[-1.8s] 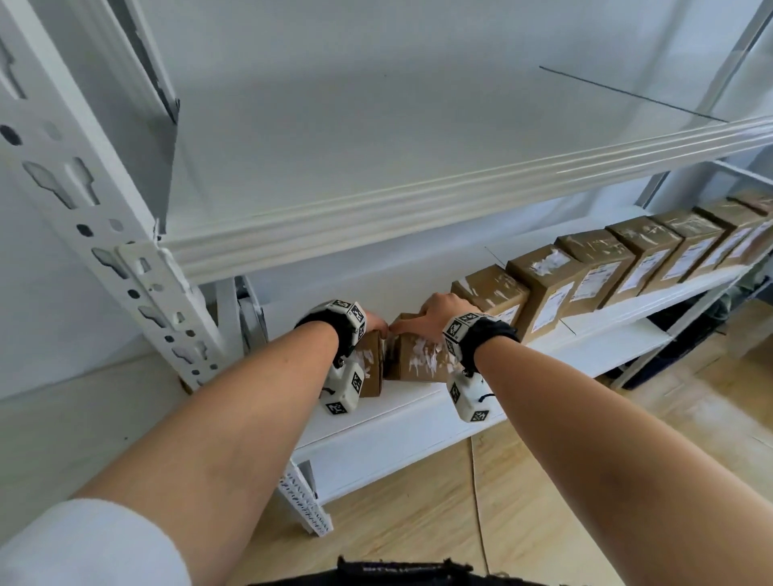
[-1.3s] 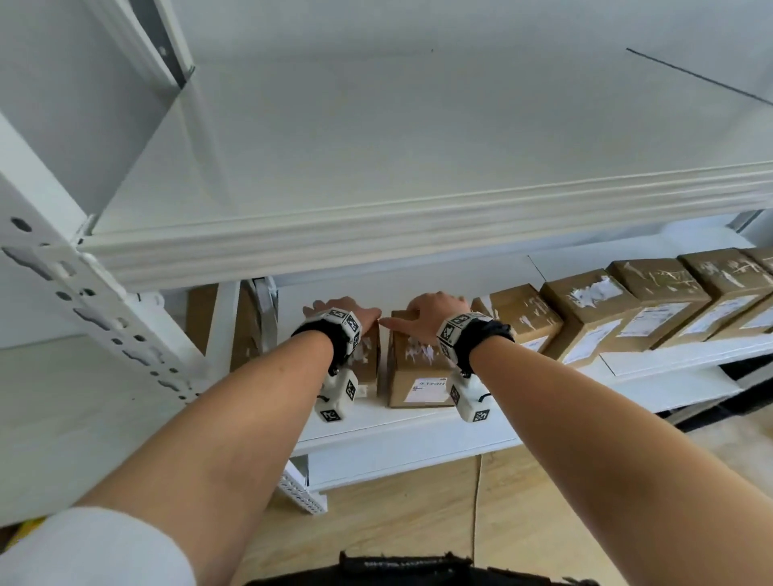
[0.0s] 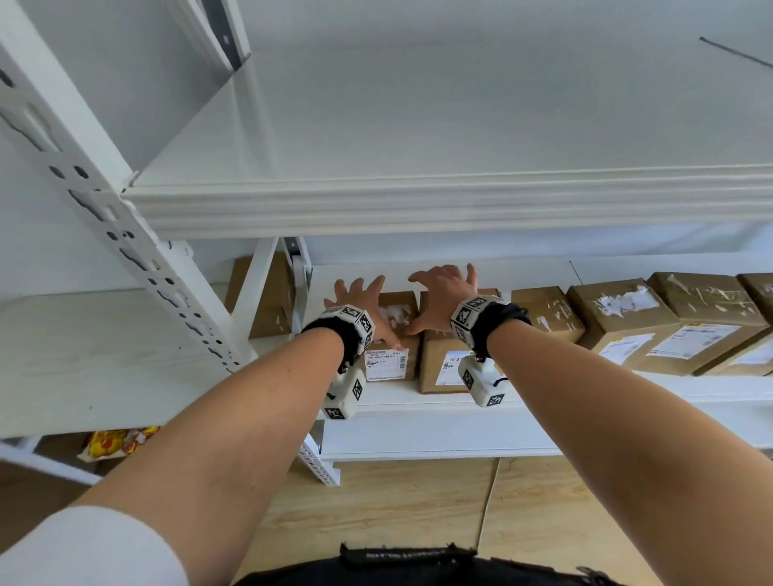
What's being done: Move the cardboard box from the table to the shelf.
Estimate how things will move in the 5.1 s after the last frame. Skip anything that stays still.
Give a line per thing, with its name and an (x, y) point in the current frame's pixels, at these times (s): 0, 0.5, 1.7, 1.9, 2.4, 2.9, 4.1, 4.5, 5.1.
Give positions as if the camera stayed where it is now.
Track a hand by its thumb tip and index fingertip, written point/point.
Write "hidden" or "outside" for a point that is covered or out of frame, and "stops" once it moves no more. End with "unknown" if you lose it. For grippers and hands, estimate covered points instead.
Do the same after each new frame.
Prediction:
plain brown cardboard box with label: (260, 296) (260, 296) (260, 296) (260, 296) (262, 286) (222, 298) (151, 477) (284, 461) (305, 369)
left hand: (398, 348)/(377, 277) (307, 378)/(305, 316) (174, 319)/(179, 298) (196, 317)/(201, 295) (231, 330)/(228, 291) (190, 312)/(190, 283) (41, 547)/(100, 424) (229, 529)/(233, 409) (267, 388)/(252, 344)
right hand: (403, 329)/(411, 276) (304, 352)/(321, 313) (200, 311)/(232, 296) (212, 307)/(253, 283) (218, 311)/(270, 293) (188, 292)/(234, 283) (134, 427)/(174, 397) (299, 438)/(319, 397) (322, 331)/(329, 325)

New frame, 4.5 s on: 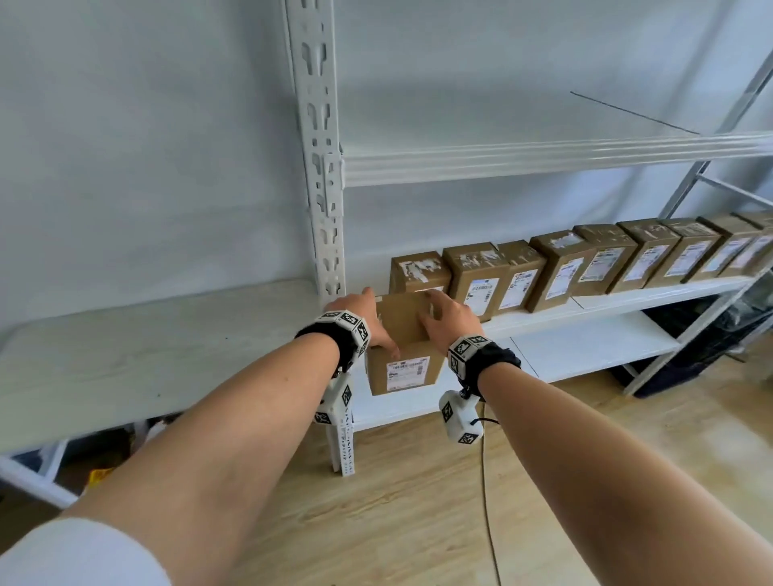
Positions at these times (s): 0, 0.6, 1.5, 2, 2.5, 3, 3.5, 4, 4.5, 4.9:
plain brown cardboard box with label: (405, 342) (397, 290) (377, 284) (372, 275) (380, 291) (378, 302) (380, 304) (381, 303) (358, 289) (358, 289)
small cardboard box with torn tape: (419, 274) (419, 274) (410, 270) (419, 281) (425, 286) (420, 295) (424, 299) (423, 299) (431, 295) (429, 293)
left hand: (405, 359)/(372, 306) (392, 291)/(373, 267) (391, 295)/(376, 241) (394, 281)/(374, 240) (383, 295)/(376, 251) (378, 308)/(376, 261) (375, 308)/(381, 260) (395, 313)/(385, 256) (437, 300)/(423, 260) (432, 299)/(421, 259)
right hand: (424, 312)/(426, 291) (412, 258)/(409, 259) (408, 276)/(416, 247) (428, 278)/(428, 253) (432, 291)/(410, 246) (427, 300)/(405, 263) (431, 306)/(410, 266) (428, 307)/(407, 263) (475, 293)/(456, 238) (471, 274)/(456, 245)

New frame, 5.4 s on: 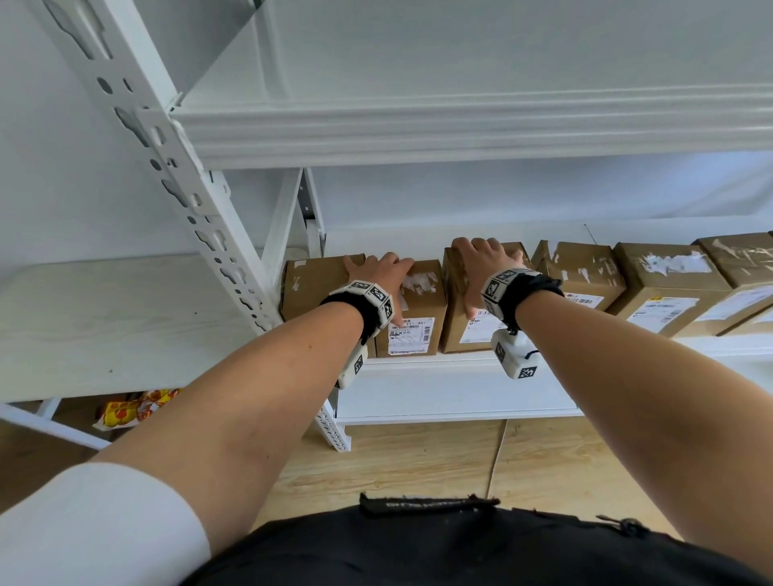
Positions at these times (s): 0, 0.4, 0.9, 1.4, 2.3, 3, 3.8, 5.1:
short labeled cardboard box: (582, 277) (582, 277) (582, 277) (582, 277) (582, 277) (582, 277) (584, 300) (591, 310)
cardboard box with white torn patch: (667, 288) (667, 288) (667, 288) (667, 288) (667, 288) (667, 288) (650, 294) (650, 302)
left hand: (405, 332)/(410, 264) (403, 333)/(408, 269) (432, 323)/(425, 258) (412, 314)/(425, 282) (496, 322)/(499, 237) (557, 302)/(550, 236) (592, 312)/(568, 248) (587, 323)/(573, 256)
right hand: (469, 320)/(459, 250) (466, 330)/(459, 261) (469, 326)/(455, 257) (463, 312)/(452, 262) (511, 330)/(511, 241) (590, 305)/(579, 224) (627, 312)/(597, 238) (627, 320)/(599, 246)

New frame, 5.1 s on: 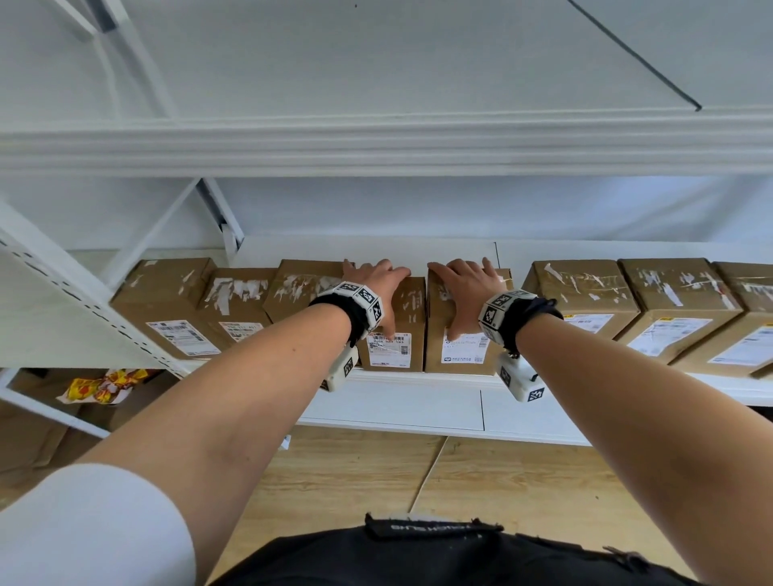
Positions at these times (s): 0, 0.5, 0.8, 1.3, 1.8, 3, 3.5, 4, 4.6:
labeled cardboard box with tape scraps: (585, 298) (585, 298) (585, 298) (585, 298) (576, 315) (582, 331) (583, 316) stops
labeled cardboard box with tape strips: (676, 308) (676, 308) (676, 308) (676, 308) (656, 319) (656, 335) (678, 316) stops
cardboard box with yellow-marked label: (742, 323) (742, 323) (742, 323) (742, 323) (742, 323) (742, 323) (742, 323) (755, 321) (770, 334)
left hand: (393, 339)/(403, 272) (400, 341)/(405, 273) (453, 339)/(457, 243) (573, 341)/(581, 263) (563, 333)/(572, 261) (636, 336)/(621, 244) outside/(752, 250) (762, 337)/(754, 270) (766, 353)/(757, 270)
right hand: (446, 340)/(432, 264) (444, 343)/(432, 266) (452, 348)/(442, 262) (627, 345)/(621, 253) (657, 313)/(635, 259) (634, 352)/(623, 258) outside outside outside

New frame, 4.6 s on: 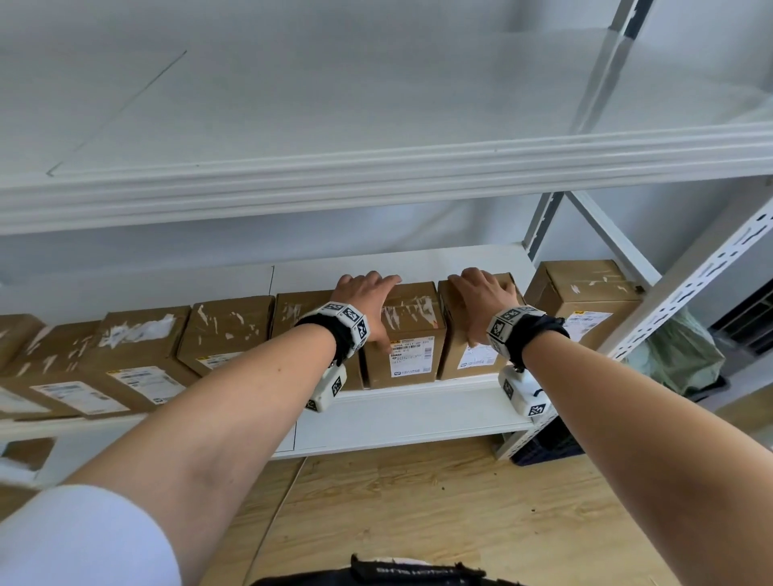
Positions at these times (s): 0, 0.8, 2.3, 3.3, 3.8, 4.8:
cardboard box with yellow-marked label: (405, 335) (403, 335) (384, 332) stops
labeled brown cardboard box: (583, 302) (583, 302) (537, 317) (538, 316) (554, 307) hidden
left hand: (395, 352)/(398, 278) (406, 353)/(404, 277) (474, 343)/(473, 269) (476, 347)/(470, 271) (416, 326)/(379, 265) (40, 365)/(2, 324)
right hand: (473, 342)/(453, 281) (458, 347)/(443, 273) (502, 328)/(514, 263) (522, 282)/(543, 269) (422, 290)/(444, 267) (56, 335)/(91, 301)

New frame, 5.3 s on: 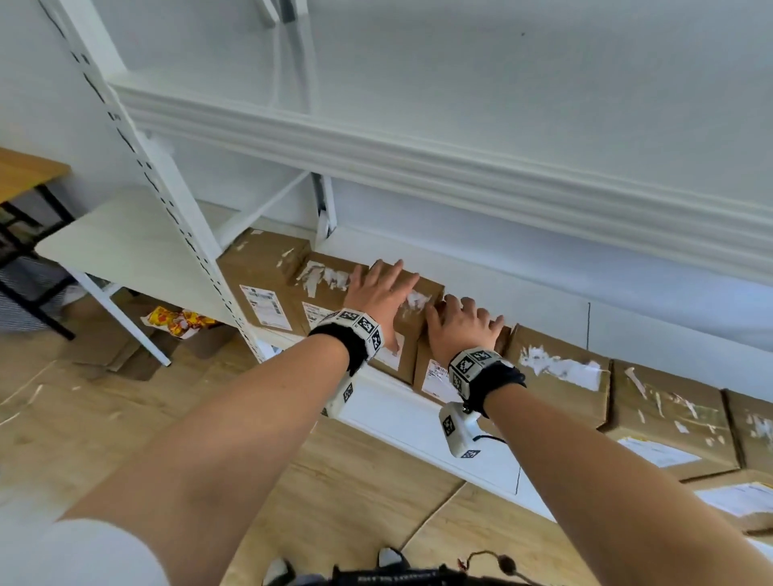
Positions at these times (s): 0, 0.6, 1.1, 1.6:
left hand: (395, 352)/(413, 271) (390, 344)/(403, 275) (398, 341)/(406, 266) (311, 269)/(306, 237)
right hand: (429, 306)/(446, 304) (423, 302)/(438, 313) (423, 291)/(443, 292) (382, 285)/(411, 275)

